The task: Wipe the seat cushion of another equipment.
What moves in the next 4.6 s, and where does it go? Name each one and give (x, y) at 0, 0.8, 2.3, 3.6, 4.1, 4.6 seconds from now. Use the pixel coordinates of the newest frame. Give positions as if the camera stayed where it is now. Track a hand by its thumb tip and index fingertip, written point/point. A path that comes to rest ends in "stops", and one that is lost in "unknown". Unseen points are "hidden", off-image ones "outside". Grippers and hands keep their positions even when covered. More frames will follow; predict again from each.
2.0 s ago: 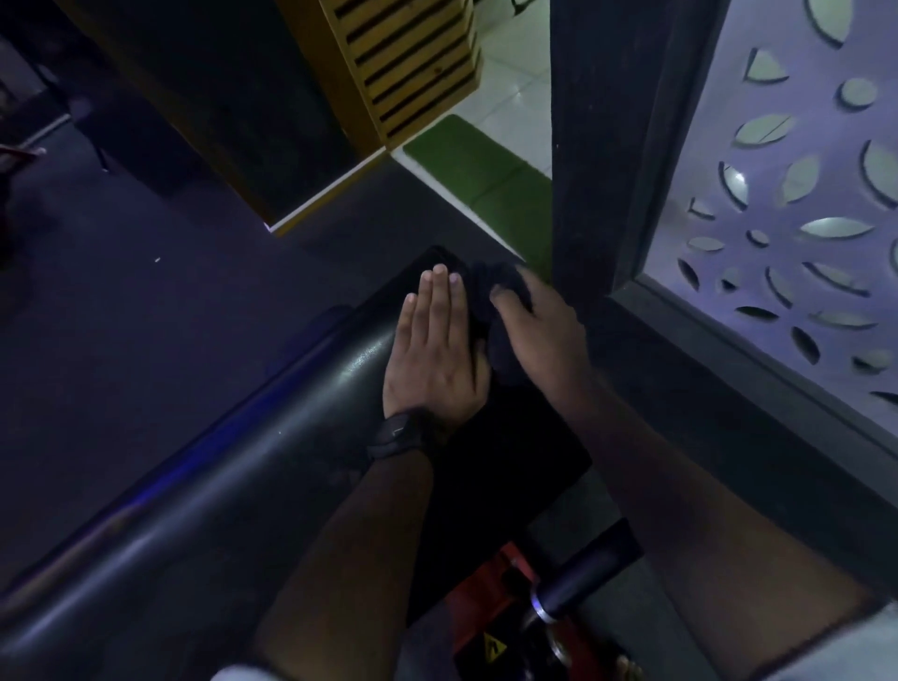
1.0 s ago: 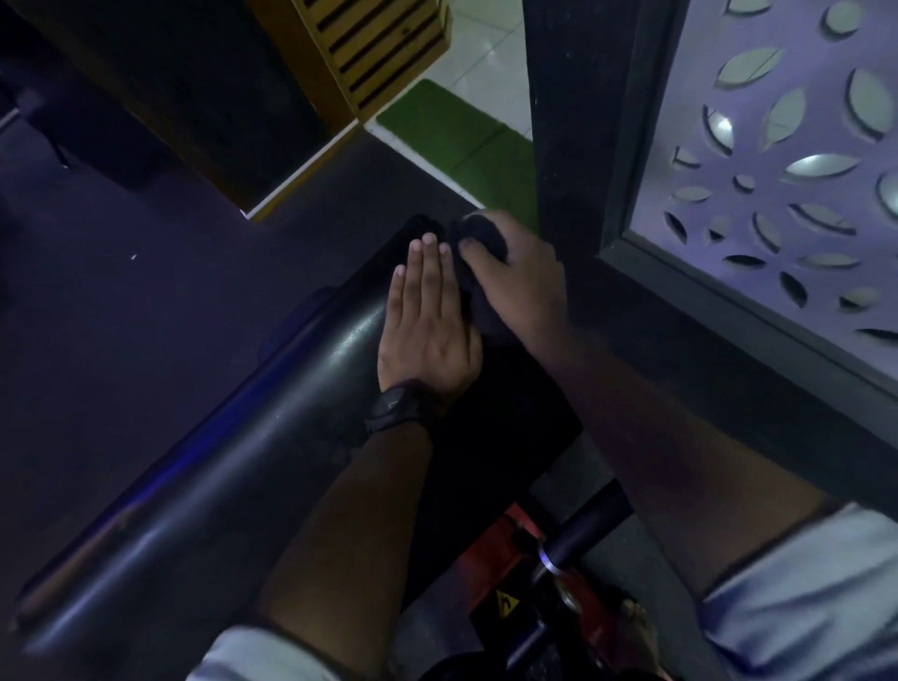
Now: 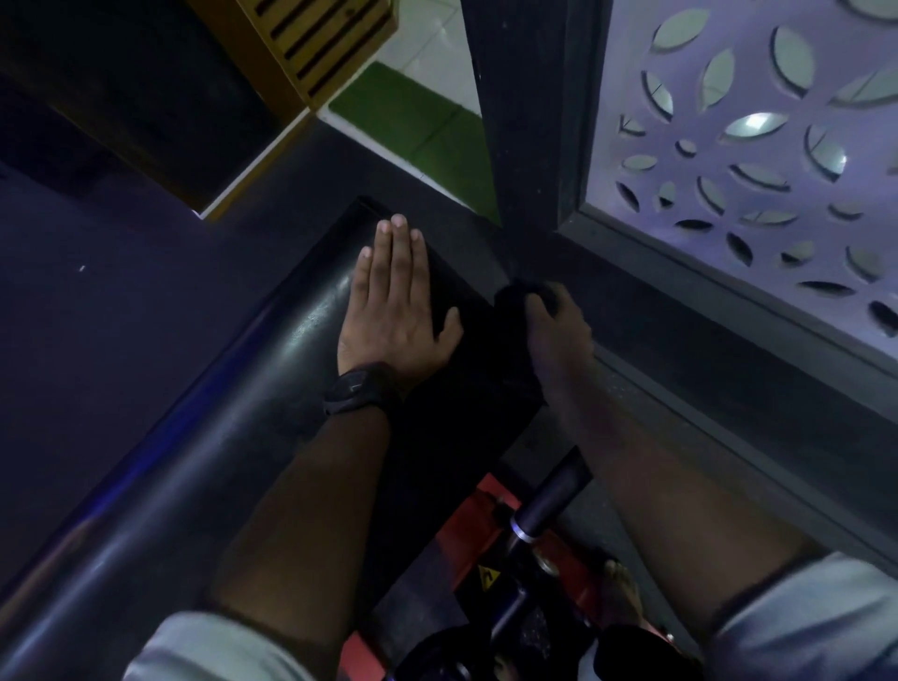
dark gray cleaning cloth: (522, 326) (549, 356) (466, 265) (531, 412) (542, 404) (517, 446)
left hand: (449, 300)/(403, 221) (453, 299)/(407, 220) (449, 301)/(407, 225) (445, 428)/(454, 357) (444, 428)/(457, 360) (425, 466)/(440, 402)
right hand: (523, 292)/(519, 279) (561, 315)/(563, 318) (464, 261)/(460, 231) (515, 409)/(568, 383) (527, 405)/(575, 378) (495, 452)/(538, 428)

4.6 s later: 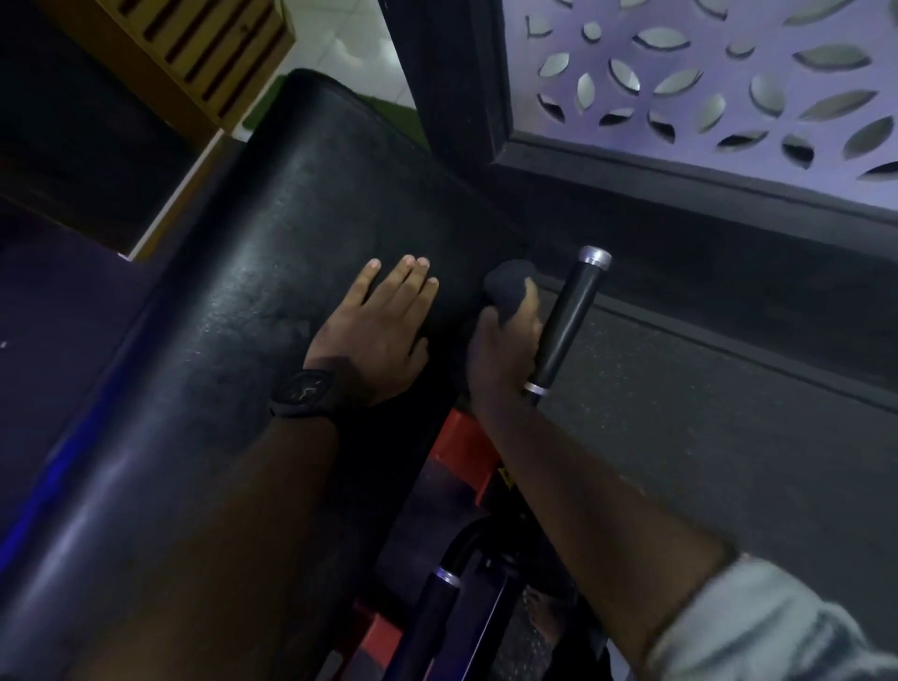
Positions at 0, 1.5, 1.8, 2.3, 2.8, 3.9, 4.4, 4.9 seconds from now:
dark gray cleaning cloth: (505, 302) (482, 336) (495, 309) (451, 410) (406, 500) (370, 568) (250, 594) outside
left hand: (419, 337)/(420, 276) (383, 427)/(381, 357) (384, 427)/(382, 358) (380, 437)/(380, 370) (352, 490)/(355, 424) (292, 581)/(289, 517) (278, 630)/(207, 590) (326, 617)/(243, 655)
right hand: (485, 310)/(521, 282) (494, 308)/(520, 291) (494, 304)/(525, 272) (441, 418)/(472, 379) (395, 496)/(424, 449) (345, 585)/(399, 530) (248, 619)/(218, 550) outside

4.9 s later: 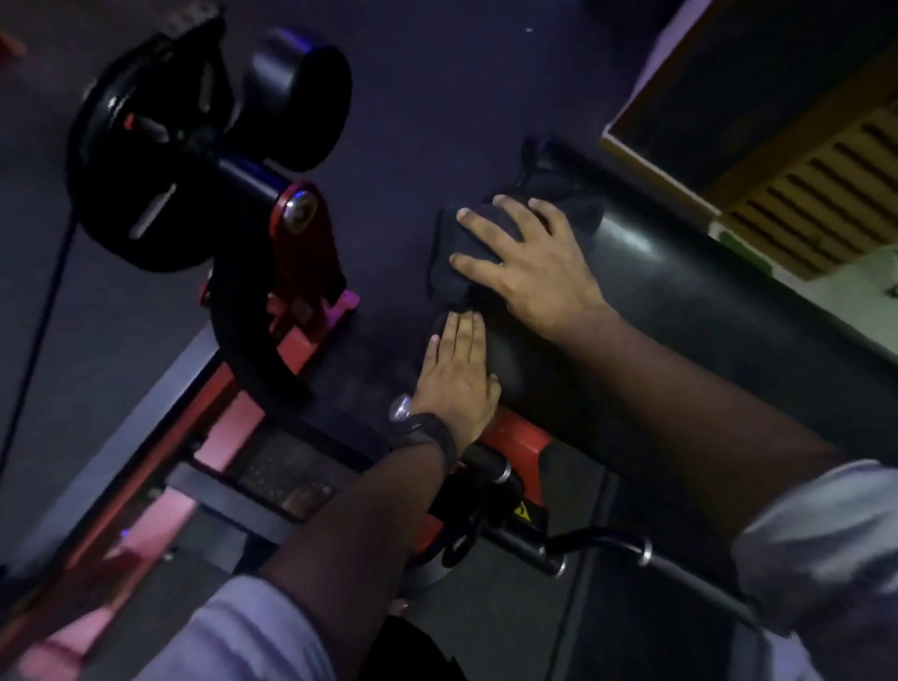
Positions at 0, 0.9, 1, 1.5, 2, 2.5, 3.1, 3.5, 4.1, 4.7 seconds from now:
dark gray cleaning cloth: (498, 241) (458, 276) (461, 268) (489, 250) (485, 251) (505, 199) (508, 218) (482, 235) (450, 286) (493, 225)
left hand: (489, 379)/(470, 317) (499, 402)/(470, 344) (495, 400)/(466, 335) (495, 403)/(467, 336) (494, 404)/(465, 338) (494, 395)/(465, 331) (493, 399)/(465, 337) (492, 406)/(464, 342) (493, 410)/(466, 348) (492, 401)/(466, 338)
right hand: (494, 268)/(468, 250) (418, 345)/(404, 330) (426, 310)/(407, 294) (431, 299)/(429, 282) (468, 249)/(447, 221) (490, 190)/(483, 169) (450, 241)/(455, 222) (419, 270)/(427, 254) (405, 299)/(403, 285) (471, 197)/(464, 182)

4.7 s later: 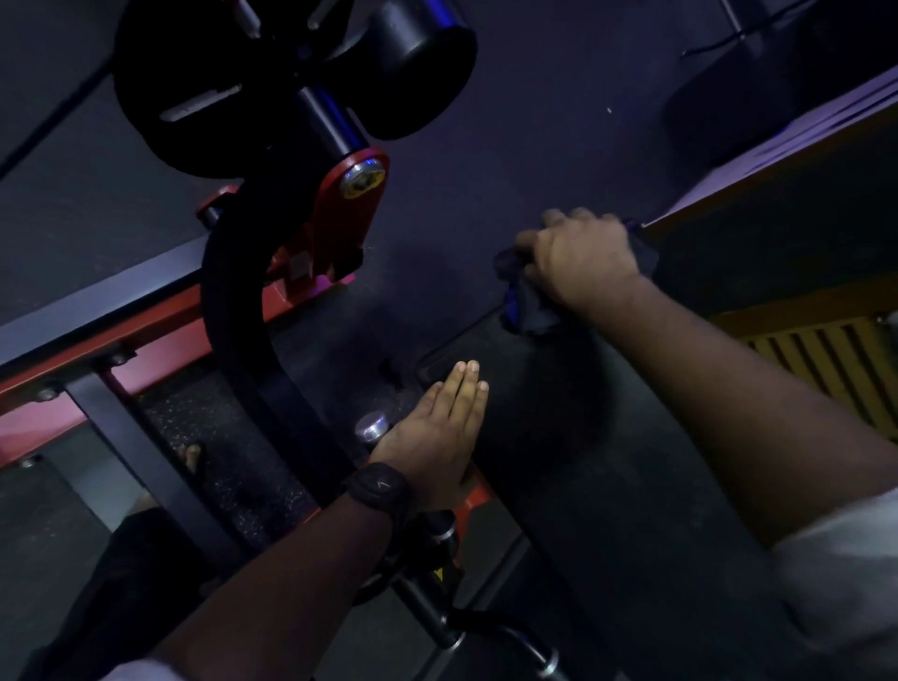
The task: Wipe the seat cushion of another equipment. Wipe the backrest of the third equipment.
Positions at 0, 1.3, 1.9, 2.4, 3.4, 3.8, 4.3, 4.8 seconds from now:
dark gray cleaning cloth: (547, 281) (349, 244) hidden hidden hidden hidden hidden hidden
left hand: (469, 454)/(470, 379) (306, 206)/(302, 190) unknown
right hand: (540, 244)/(538, 226) (410, 181)/(424, 170) unknown

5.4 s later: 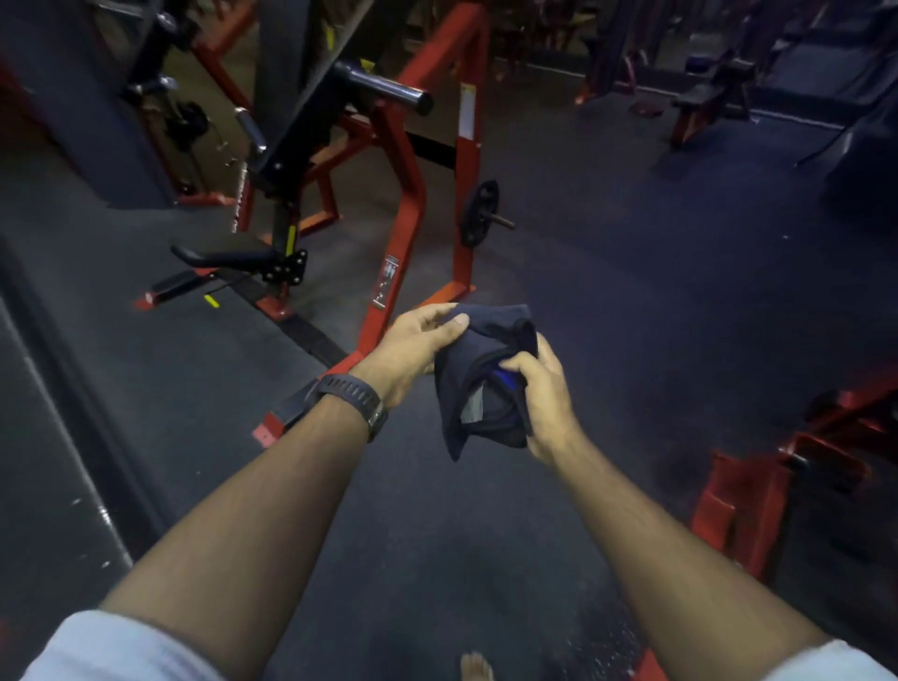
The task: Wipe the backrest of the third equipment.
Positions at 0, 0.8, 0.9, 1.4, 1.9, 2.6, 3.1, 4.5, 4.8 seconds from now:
dark gray cleaning cloth: (484, 372) (227, 200) (199, 185) (170, 162) (136, 123) (123, 73) (182, 41) outside outside
left hand: (456, 315)/(457, 309) (211, 190)/(213, 189) (190, 173)/(194, 177) (158, 130)/(159, 125) (122, 92)/(118, 83) (118, 46)/(118, 41) (181, 21)/(184, 17) (256, 8)/outside (254, 9)/outside
right hand: (486, 356)/(486, 330) (219, 207)/(220, 176) (192, 185)/(193, 169) (155, 139)/(183, 127) (137, 97)/(146, 102) (123, 50)/(136, 50) (185, 23)/(196, 24) outside outside

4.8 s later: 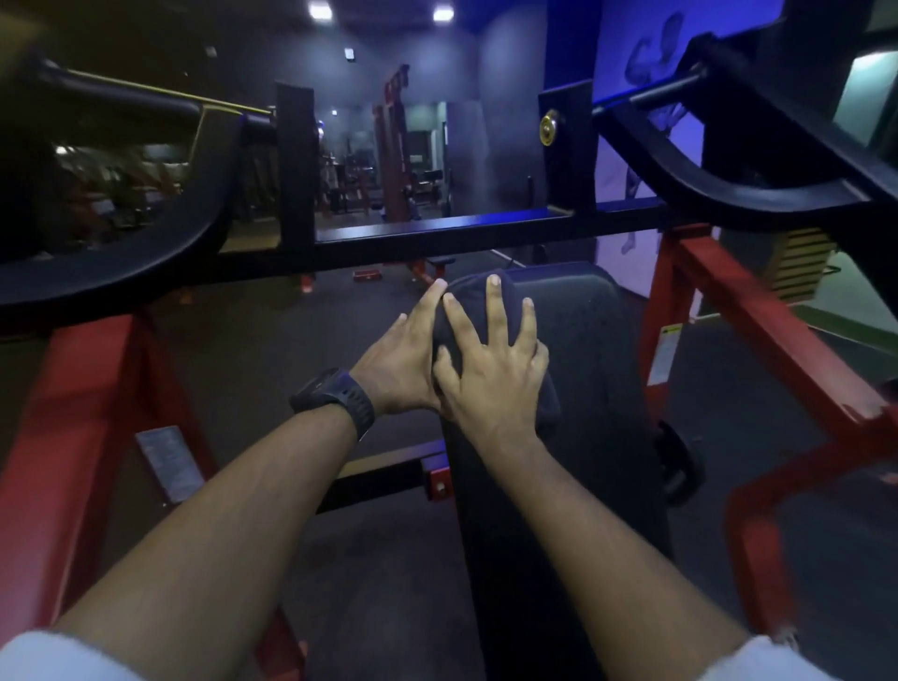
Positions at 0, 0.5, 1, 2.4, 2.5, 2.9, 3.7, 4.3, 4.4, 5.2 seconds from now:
dark gray cleaning cloth: (494, 351) (514, 332) (501, 351) (495, 349) (516, 331) (547, 367) (496, 343) (494, 289) (523, 275) (579, 288)
right hand: (444, 354)/(456, 300) (483, 328)/(499, 280) (472, 364)/(470, 311) (474, 370)/(469, 316) (494, 355)/(493, 299) (511, 376)/(547, 326) (468, 367)/(462, 315) (468, 311)/(463, 263) (491, 291)/(508, 246) (555, 296)/(565, 249)

